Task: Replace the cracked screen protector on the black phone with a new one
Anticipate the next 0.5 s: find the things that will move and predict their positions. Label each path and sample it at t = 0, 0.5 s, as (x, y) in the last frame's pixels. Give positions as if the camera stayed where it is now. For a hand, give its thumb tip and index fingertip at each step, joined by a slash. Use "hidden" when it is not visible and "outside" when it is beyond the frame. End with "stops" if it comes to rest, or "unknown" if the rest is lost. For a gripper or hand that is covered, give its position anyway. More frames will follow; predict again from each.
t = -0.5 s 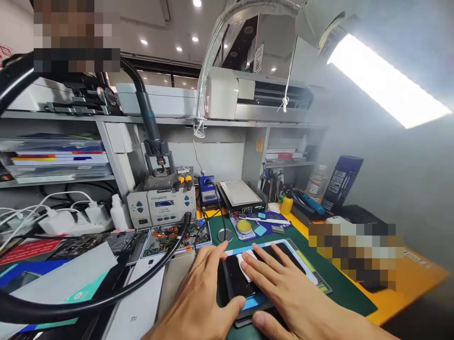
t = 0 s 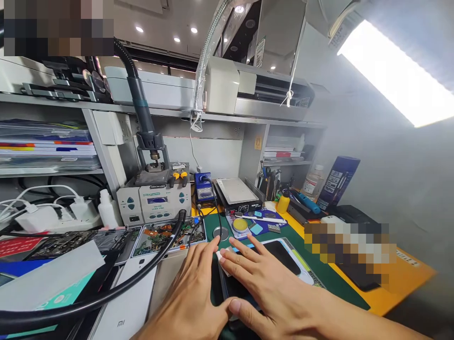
small white cleaning wipe: (223, 261) (229, 279)
right hand: (231, 309)/(216, 259) outside/(221, 290)

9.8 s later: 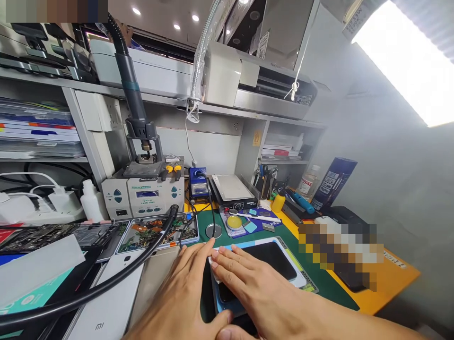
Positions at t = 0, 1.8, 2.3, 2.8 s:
small white cleaning wipe: (214, 267) (240, 285) (256, 280) (281, 261)
right hand: outside/(210, 268) (234, 312)/(235, 293) (253, 304)/(248, 285) (289, 305)/(276, 264)

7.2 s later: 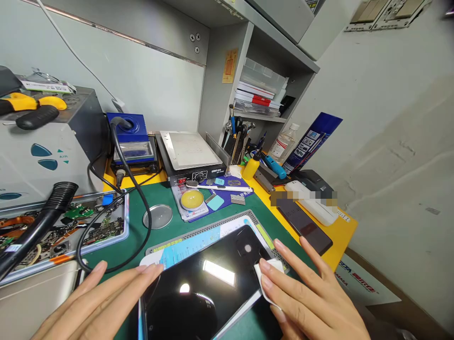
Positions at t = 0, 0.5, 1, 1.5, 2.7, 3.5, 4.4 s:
small white cleaning wipe: (268, 281) outside (272, 280) (260, 286) (122, 339) (141, 301) (176, 272)
right hand: (282, 294)/(260, 284) outside (292, 303)/(269, 287) (278, 311)/(255, 300) outside outside/(128, 294) outside/(169, 260)

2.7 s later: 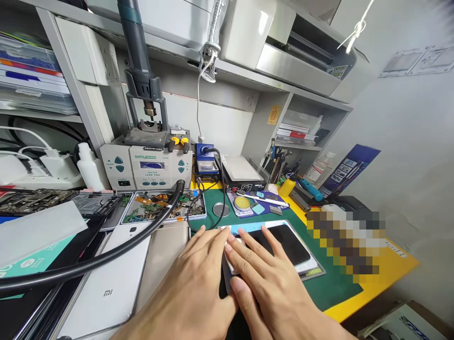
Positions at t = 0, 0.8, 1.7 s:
small white cleaning wipe: (229, 249) (230, 242) (244, 236)
left hand: (219, 282)/(228, 230) (219, 270)/(225, 223) (229, 268)/(234, 221)
right hand: (236, 278)/(222, 249) (226, 277)/(222, 238) (239, 267)/(238, 230)

